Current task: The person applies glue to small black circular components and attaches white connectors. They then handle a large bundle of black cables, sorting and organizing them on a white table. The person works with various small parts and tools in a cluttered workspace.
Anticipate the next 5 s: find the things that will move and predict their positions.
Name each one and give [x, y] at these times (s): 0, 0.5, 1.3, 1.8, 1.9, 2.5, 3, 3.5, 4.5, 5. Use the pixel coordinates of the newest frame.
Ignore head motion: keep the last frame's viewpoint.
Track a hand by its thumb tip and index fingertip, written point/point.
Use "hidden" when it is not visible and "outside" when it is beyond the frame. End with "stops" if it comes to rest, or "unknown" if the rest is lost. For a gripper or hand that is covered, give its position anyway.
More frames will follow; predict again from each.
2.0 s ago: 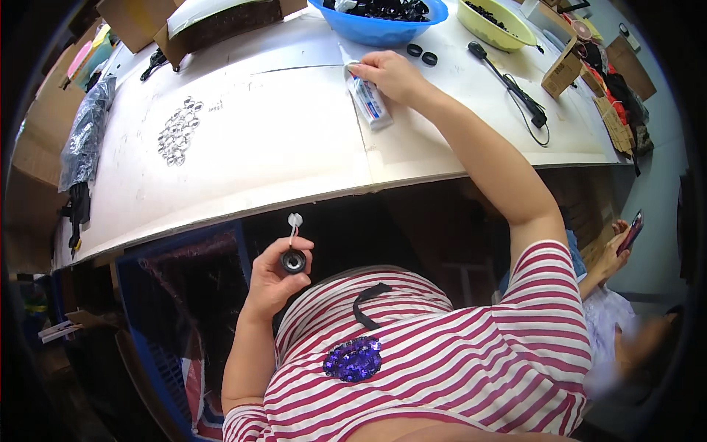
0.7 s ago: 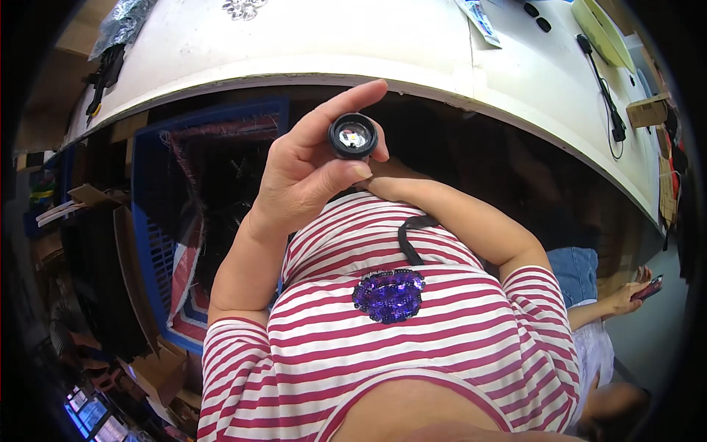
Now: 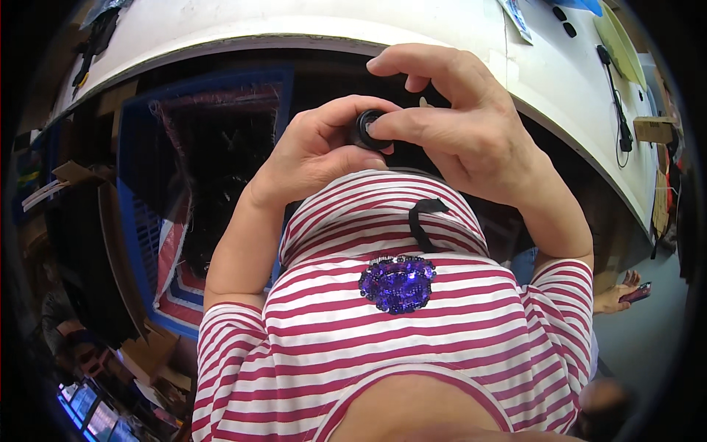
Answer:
black cylindrical lamp housing with cable: [372, 129] [323, 96] [364, 112] [366, 125] [364, 126] [361, 121] [358, 134] [345, 126] [441, 113] [432, 107]
small clear lens: hidden hidden hidden hidden hidden hidden hidden hidden [447, 110] [433, 106]
black ring cap: [570, 30] [570, 30] [570, 30] [570, 30] [570, 30] [570, 30] [570, 30] [570, 30] [570, 30] [556, 39]
left hand: [382, 165]/[391, 109] [348, 129]/[359, 66] [377, 132]/[392, 92] [375, 131]/[400, 116] [376, 133]/[398, 118] [362, 119]/[394, 114] [372, 150]/[383, 125] [355, 149]/[365, 118] [453, 139]/[433, 119] [453, 138]/[440, 107]
right hand: [414, 125]/[389, 123] [407, 150]/[390, 118] [385, 146]/[383, 142] [383, 149]/[382, 144] [383, 149]/[381, 143] [378, 153]/[378, 150] [410, 107]/[404, 94] outside [457, 130]/[445, 98] [553, 29]/[556, 18]

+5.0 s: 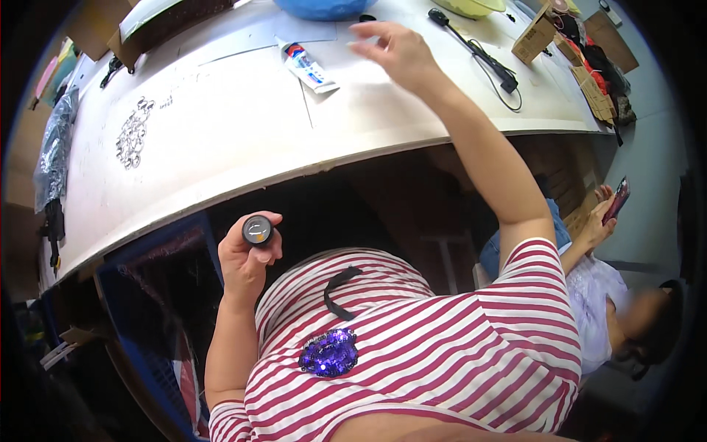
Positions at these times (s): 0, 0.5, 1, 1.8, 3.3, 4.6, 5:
black cylindrical lamp housing with cable: [257, 230] [277, 220] [273, 241] [297, 242] [294, 228] [561, 35] [561, 17]
small clear lens: [257, 229] [280, 218] hidden hidden hidden hidden hidden
black ring cap: [349, 65] [308, 125] [270, 242] [305, 234] [299, 215] hidden hidden
left hand: [270, 252]/[276, 215] [279, 241]/[282, 217] [286, 255]/[284, 234] [303, 261]/[299, 236] [303, 244]/[289, 222] outside/[313, 436] outside
right hand: [352, 51]/[354, 35] [324, 130]/[303, 108] [289, 253]/[270, 221] [313, 265]/[295, 224] [303, 229]/[294, 197] unknown

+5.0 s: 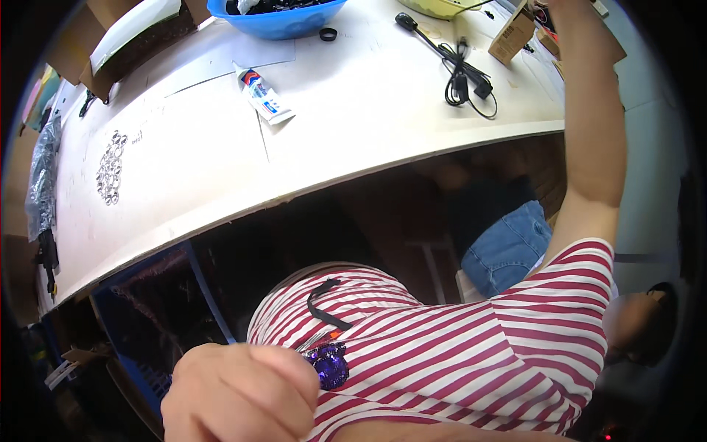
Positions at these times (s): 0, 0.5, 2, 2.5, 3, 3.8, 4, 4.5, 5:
black cylindrical lamp housing with cable: [538, 13] hidden hidden hidden hidden hidden hidden [399, 21] [399, 21]
small bunch of black rings: hidden hidden outside [302, 58] stops
handful of black rings: hidden hidden hidden hidden hidden [292, 4] [294, 1] outside [338, 37]
left hand: outside [208, 322]/[243, 268] outside outside [212, 390]/[182, 384] [217, 332]/[212, 324] [216, 332]/[211, 325] [219, 330]/[216, 322] [229, 334]/[226, 326]

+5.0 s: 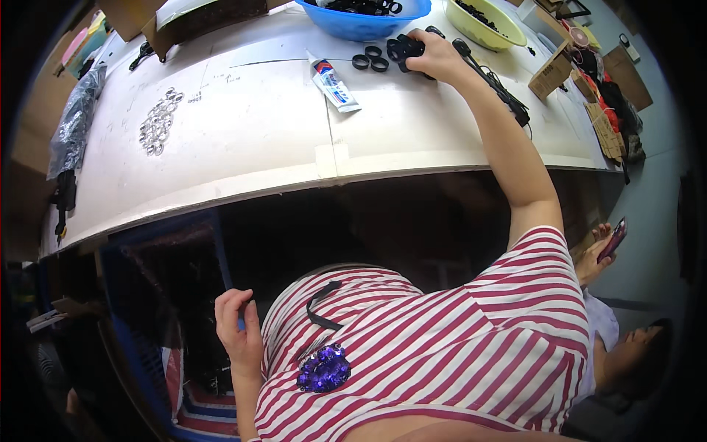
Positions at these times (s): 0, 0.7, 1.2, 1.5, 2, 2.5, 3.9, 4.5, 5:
red, white and blue striped tarp liner: [173, 370] [173, 370] [173, 370] [173, 370] [173, 370] [173, 370] [137, 358] [140, 363] [146, 372]
left hand: [249, 304]/[248, 295] [262, 309]/[261, 301] [256, 314]/[256, 307] [235, 340]/[234, 337] [212, 293]/[209, 292] [208, 271]/[207, 271] [145, 326]/[148, 325] [151, 343]/[151, 338] [224, 325]/[224, 325]
right hand: [411, 64]/[408, 40] [433, 32]/[428, 22] [184, 193]/[156, 198] [143, 207]/[120, 208] [131, 208]/[114, 205] [144, 169]/[141, 167] [133, 195]/[111, 196] [135, 192]/[117, 178] [137, 175]/[118, 156]

